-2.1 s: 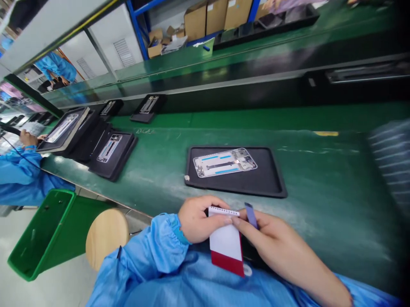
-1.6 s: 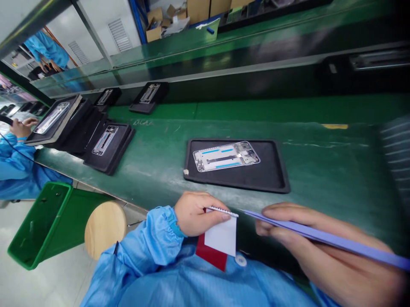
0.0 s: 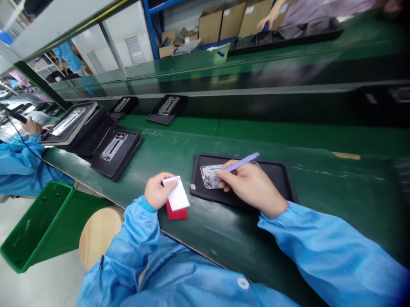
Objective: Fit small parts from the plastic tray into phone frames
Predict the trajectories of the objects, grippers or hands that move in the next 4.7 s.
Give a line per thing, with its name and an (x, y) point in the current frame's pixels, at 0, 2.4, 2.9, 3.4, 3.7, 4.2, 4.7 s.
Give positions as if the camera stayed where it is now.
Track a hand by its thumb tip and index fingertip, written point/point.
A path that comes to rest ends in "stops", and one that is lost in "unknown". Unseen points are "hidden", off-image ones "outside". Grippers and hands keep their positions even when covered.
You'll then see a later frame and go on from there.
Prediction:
white and red sticker sheet: (176, 197) (162, 174) stops
purple tweezers: (238, 165) outside outside (333, 215) (321, 241) (316, 233) (296, 237)
small flex cable part: hidden hidden (400, 250) (286, 223) (288, 217) (295, 229) hidden
left hand: (178, 183)/(176, 181) (245, 237)/(260, 240) (312, 247)/(310, 234) (281, 221)/(279, 222) (288, 218)/(283, 217) (268, 235)/(260, 209) (262, 239)/(263, 216)
right hand: (213, 168)/(220, 178) outside outside/(402, 241) (294, 218)/(284, 209) (303, 227)/(279, 216) (310, 219)/(292, 213) (298, 225)/(280, 218)

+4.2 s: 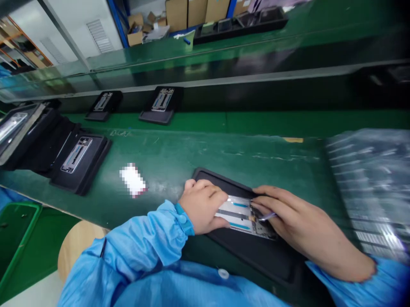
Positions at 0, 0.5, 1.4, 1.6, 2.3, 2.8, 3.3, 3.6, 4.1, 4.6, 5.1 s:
purple tweezers: (268, 217) (254, 223) (245, 222) (243, 224) (239, 216) (237, 219) (291, 215) (285, 217) (289, 216) (291, 216) (285, 218)
small flex cable part: (253, 215) hidden hidden hidden hidden hidden (255, 228) stops
left hand: (232, 225)/(225, 201) (227, 230)/(227, 208) (227, 230)/(226, 208) (227, 229)/(225, 209) (228, 228)/(225, 210) (226, 228)/(224, 209) (224, 230)/(219, 210) stops
right hand: (263, 204)/(250, 200) (254, 212)/(241, 206) (245, 210)/(241, 208) (245, 210)/(241, 209) (242, 209)/(239, 208) (247, 220)/(237, 205) (259, 207)/(258, 215) (254, 207)/(250, 209) (258, 206)/(255, 209) (257, 206)/(254, 210) (251, 207)/(249, 209)

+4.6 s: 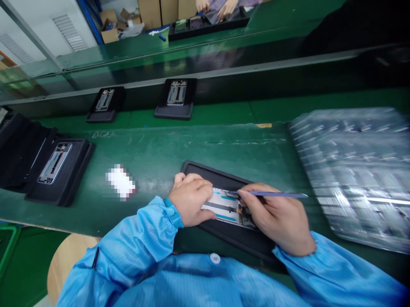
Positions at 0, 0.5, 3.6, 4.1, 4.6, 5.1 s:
white and red sticker sheet: (121, 182) (121, 182) (121, 182) (122, 184) (123, 186) (178, 244)
purple tweezers: (269, 194) (264, 196) hidden hidden hidden (223, 198)
black tray with phone frame: (232, 211) (232, 211) (232, 148) (226, 86) stops
black tray with phone frame: (176, 97) (176, 97) hidden hidden (203, 199) (203, 199)
left hand: (216, 217)/(207, 200) (215, 217)/(207, 200) (209, 161)/(205, 155) (156, 125)/(151, 116) (123, 178)/(118, 171) (182, 218)/(179, 208)

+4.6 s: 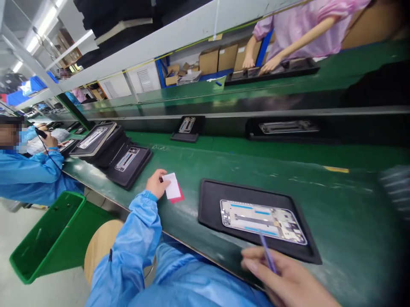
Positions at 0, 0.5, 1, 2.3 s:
white and red sticker sheet: (172, 187) (221, 241) (238, 265) (225, 246)
purple tweezers: hidden (275, 218) hidden (307, 222)
left hand: (172, 181)/(169, 174) (228, 222)/(224, 216) (248, 236)/(242, 233) (225, 216)/(221, 213)

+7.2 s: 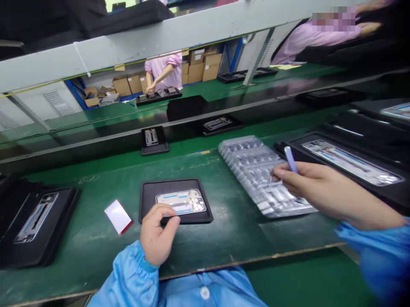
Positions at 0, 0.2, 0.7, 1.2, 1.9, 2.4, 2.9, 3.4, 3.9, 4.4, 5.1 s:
purple tweezers: (291, 161) (226, 191) (201, 206) (201, 208) (195, 206) (192, 205) (188, 200) (186, 192) stops
small flex cable part: (274, 175) (217, 208) (191, 220) (191, 202) hidden hidden hidden (194, 206) stops
left hand: (175, 215)/(177, 216) (190, 218)/(189, 213) (186, 221)/(187, 221) (186, 207)/(180, 199) (187, 218)/(179, 200) stops
right hand: (264, 170)/(264, 182) (213, 198)/(218, 212) (187, 222)/(189, 217) (200, 202)/(191, 201) (193, 197)/(186, 197) (191, 198)/(186, 198) (190, 197)/(186, 197) (184, 192)/(184, 195) (182, 192)/(184, 196) (185, 192)/(185, 195) (185, 192)/(187, 196)

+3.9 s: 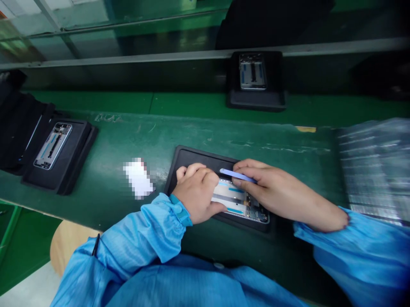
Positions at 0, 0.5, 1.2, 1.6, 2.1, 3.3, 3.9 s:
purple tweezers: (238, 176) (235, 175) (237, 177) (238, 176) (238, 177) (377, 188) (283, 197)
right hand: (233, 177)/(230, 179) (237, 176)/(233, 180) (238, 178)/(237, 183) (241, 180)/(235, 181) (234, 178)/(233, 180) (311, 181)/(297, 183) (250, 186)/(245, 186)

